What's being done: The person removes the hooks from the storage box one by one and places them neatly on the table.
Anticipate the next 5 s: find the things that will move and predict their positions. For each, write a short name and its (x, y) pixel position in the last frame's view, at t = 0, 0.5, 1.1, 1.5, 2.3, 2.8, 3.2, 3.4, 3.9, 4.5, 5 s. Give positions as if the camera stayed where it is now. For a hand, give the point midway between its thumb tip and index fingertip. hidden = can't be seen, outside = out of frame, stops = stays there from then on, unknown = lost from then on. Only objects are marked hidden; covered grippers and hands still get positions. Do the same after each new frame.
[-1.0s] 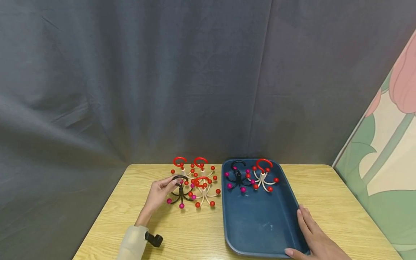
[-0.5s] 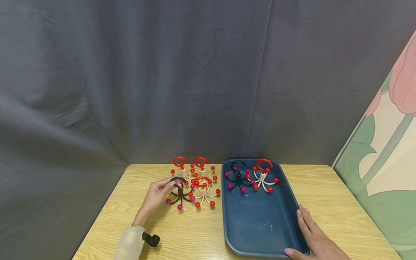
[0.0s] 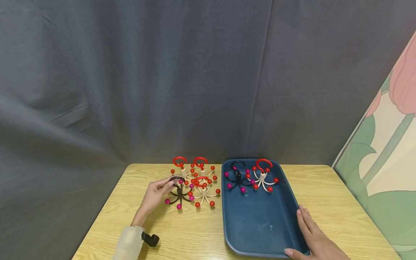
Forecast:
black multi-prong hook with magenta balls: (239, 178) (239, 178) (239, 178) (239, 178) (239, 178) (239, 178) (239, 178) (239, 177) (239, 177) (239, 171) (231, 167)
left hand: (180, 180) (180, 179) (199, 162) (220, 155) (239, 156) (241, 162) (241, 163) (241, 164) (242, 163) (241, 156) (233, 151)

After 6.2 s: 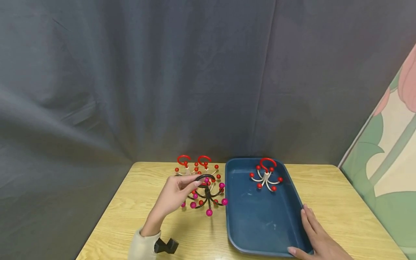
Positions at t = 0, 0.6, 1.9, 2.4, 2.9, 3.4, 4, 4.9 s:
black multi-prong hook with magenta balls: (207, 194) (199, 208) (202, 214) stops
left hand: (207, 180) (201, 196) (202, 201) (203, 202) (203, 202) (210, 184) (240, 166) (261, 149)

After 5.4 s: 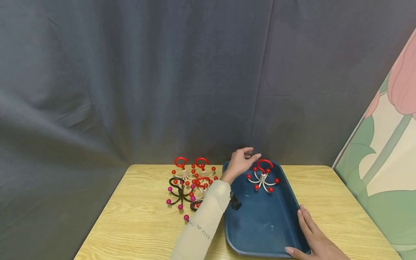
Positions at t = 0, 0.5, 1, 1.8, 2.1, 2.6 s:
cream multi-prong hook with red loop and balls: (263, 178) (263, 178) (263, 178) (264, 179) (264, 176) (262, 169)
left hand: (261, 152) (265, 159) (267, 163) (269, 165) (271, 163) (269, 154)

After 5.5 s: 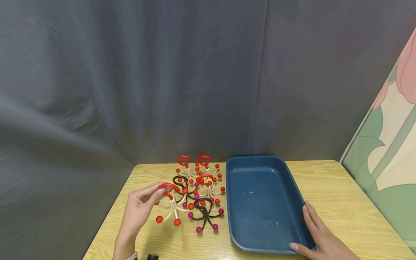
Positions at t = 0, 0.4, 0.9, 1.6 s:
cream multi-prong hook with red loop and balls: (173, 204) (176, 211) (177, 214) (179, 218)
left hand: (171, 186) (174, 194) (175, 199) (177, 203)

